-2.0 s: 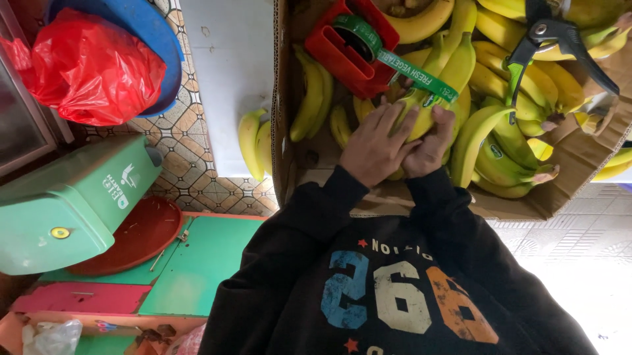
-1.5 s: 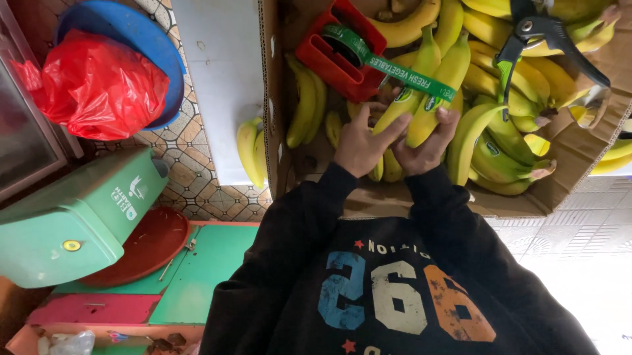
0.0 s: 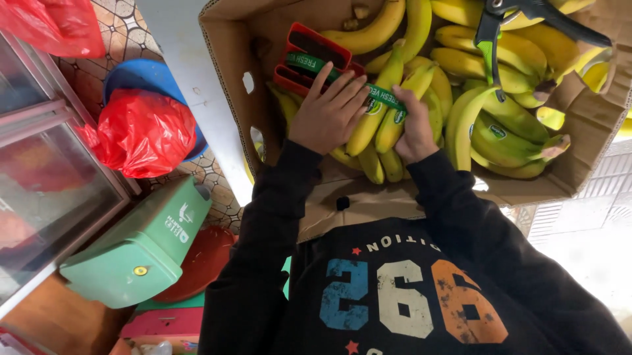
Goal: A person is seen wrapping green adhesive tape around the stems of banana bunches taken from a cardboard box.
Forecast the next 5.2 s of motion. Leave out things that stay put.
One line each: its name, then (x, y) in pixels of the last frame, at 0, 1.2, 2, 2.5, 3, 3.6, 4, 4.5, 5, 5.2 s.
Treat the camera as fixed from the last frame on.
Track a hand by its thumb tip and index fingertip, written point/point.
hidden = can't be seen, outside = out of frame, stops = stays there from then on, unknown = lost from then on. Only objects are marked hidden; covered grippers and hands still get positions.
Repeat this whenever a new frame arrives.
yellow banana bunch with stickers: (389, 106) (391, 110) (392, 109) (392, 105) (412, 133) (423, 161) (404, 174) (394, 164) (393, 167) (389, 171)
left hand: (368, 108)/(368, 87) (377, 91)/(337, 41) (375, 89)/(317, 60) (372, 88)/(314, 58) (394, 115)/(381, 109) (413, 145)/(393, 134) (384, 158)/(411, 153) (349, 148)/(381, 137) (373, 157)/(366, 124) (380, 162)/(367, 131)
right hand: (395, 87)/(386, 84) (387, 93)/(395, 80) (383, 93)/(395, 84) (383, 91)/(395, 82) (423, 110)/(430, 85) (453, 143)/(427, 113) (449, 126)/(426, 94) (425, 181)/(440, 120) (424, 160)/(430, 120) (417, 162)/(427, 121)

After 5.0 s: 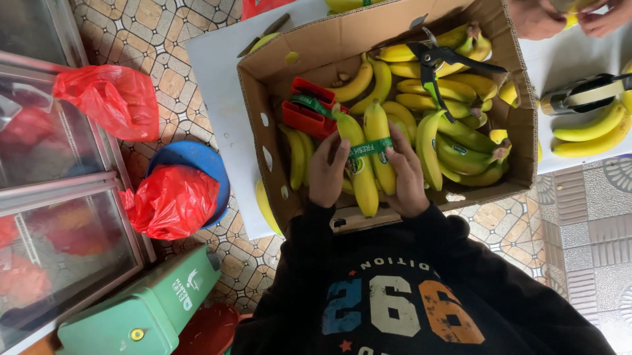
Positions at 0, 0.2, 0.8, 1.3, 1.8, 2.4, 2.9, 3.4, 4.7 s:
yellow banana bunch with stickers: (367, 156) (365, 159) (368, 159) (370, 154) (412, 147) (392, 161) (400, 171) (378, 167) (299, 9)
left hand: (347, 138)/(345, 127) (353, 143)/(346, 133) (371, 151)/(353, 130) (381, 140)/(357, 125) (354, 149)/(354, 144) (389, 162)/(382, 142) (401, 171)/(395, 151) (383, 157)/(385, 144) (316, 9)/outside
right hand: (390, 149)/(390, 121) (384, 149)/(387, 120) (386, 149)/(383, 127) (386, 141)/(394, 133) (411, 143)/(407, 139) (399, 157)/(404, 137) (401, 170)/(422, 150) (415, 163)/(407, 145) (487, 233)/(490, 220)

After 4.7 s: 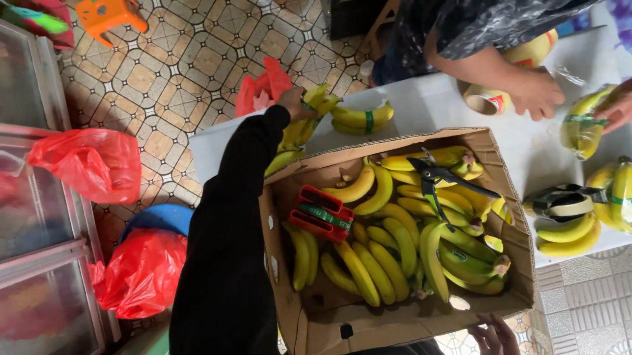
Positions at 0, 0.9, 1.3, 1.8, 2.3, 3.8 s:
yellow-green banana bunch: (270, 313) (270, 313) (270, 313) (270, 313) (267, 303) outside
left hand: (321, 117)/(304, 91) (314, 104)/(293, 115) (256, 113)/(256, 114) (240, 274)/(226, 265) (290, 297)/(257, 292) (282, 343)/(271, 321)
right hand: (492, 334)/(492, 318) (496, 325)/(497, 314) (507, 320)/(509, 310) (449, 283)/(451, 269) (395, 300)/(394, 283) (304, 352)/(299, 315)

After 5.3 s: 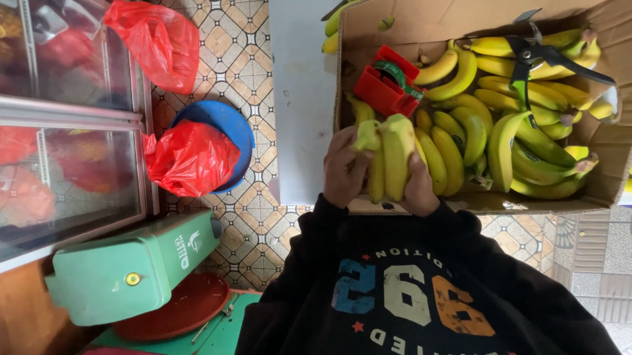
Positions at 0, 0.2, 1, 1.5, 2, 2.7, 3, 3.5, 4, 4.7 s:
yellow-green banana bunch: (387, 158) (408, 164) (393, 174) (416, 150) (416, 143) (424, 147) (491, 150) (525, 146) (515, 137) (467, 145)
left hand: (367, 148)/(372, 139) (388, 159)/(383, 128) (382, 137)/(383, 128) (289, 130)/(285, 132) (298, 159)/(299, 163) (305, 156)/(303, 159) (301, 177)/(304, 147) (301, 169)/(295, 177) (271, 163)/(254, 168) (365, 139)/(353, 128)
right hand: (415, 157)/(393, 132) (449, 153)/(411, 129) (424, 164)/(381, 150) (443, 139)/(393, 134) (440, 132)/(395, 126) (448, 135)/(404, 128) (515, 143)/(477, 122) (549, 145)/(507, 124) (546, 130)/(493, 117) (496, 127)/(447, 131)

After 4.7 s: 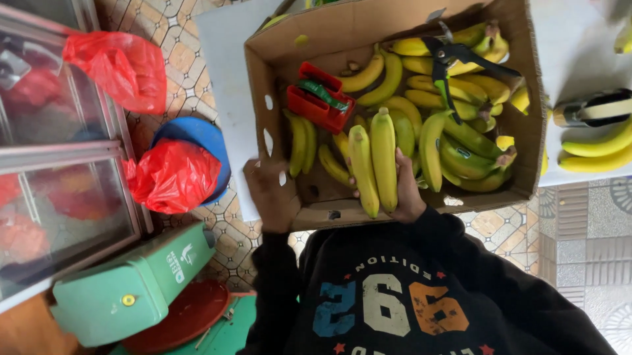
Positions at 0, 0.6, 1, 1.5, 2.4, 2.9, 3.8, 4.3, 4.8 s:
yellow-green banana bunch: (373, 163) (353, 178) (397, 153) (412, 157) (399, 162) (391, 155) (377, 125) (373, 123) (372, 124)
red tape dispenser with green tape: (320, 98) (320, 98) (320, 98) (327, 105) (324, 104) (327, 105) (322, 83) stops
left hand: (286, 165)/(269, 157) (367, 175)/(360, 157) (348, 117)/(356, 101) (344, 109)/(343, 104) (342, 106)/(339, 106) (346, 110)/(343, 108) (379, 116)/(373, 116) (382, 116)/(375, 114) (385, 120)/(375, 117)
right hand: (396, 143)/(359, 148) (370, 156)/(355, 148) (398, 160)/(378, 145) (404, 165)/(402, 145) (388, 169)/(386, 147) (382, 162)/(383, 146) (363, 132)/(370, 124) (358, 129)/(363, 121) (355, 132)/(358, 123)

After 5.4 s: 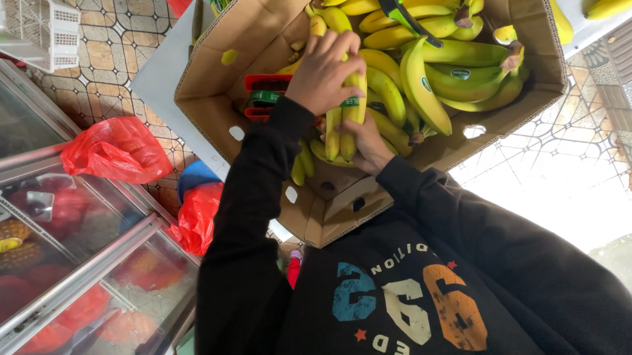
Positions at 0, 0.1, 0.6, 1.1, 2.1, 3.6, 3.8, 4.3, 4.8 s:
left hand: (363, 94)/(353, 75) (357, 71)/(349, 53) (341, 96)/(322, 80) (351, 86)/(355, 82) (370, 80)/(373, 70) (338, 103)/(334, 102) (330, 95)/(337, 103) (362, 94)/(349, 102) (367, 94)/(352, 101)
right hand: (335, 127)/(335, 112) (333, 129)/(330, 113) (327, 130)/(334, 114) (336, 132)/(319, 124) (362, 109)/(357, 112) (328, 116)/(345, 111) (329, 121)/(348, 103) (343, 127)/(357, 112) (345, 127)/(361, 109)

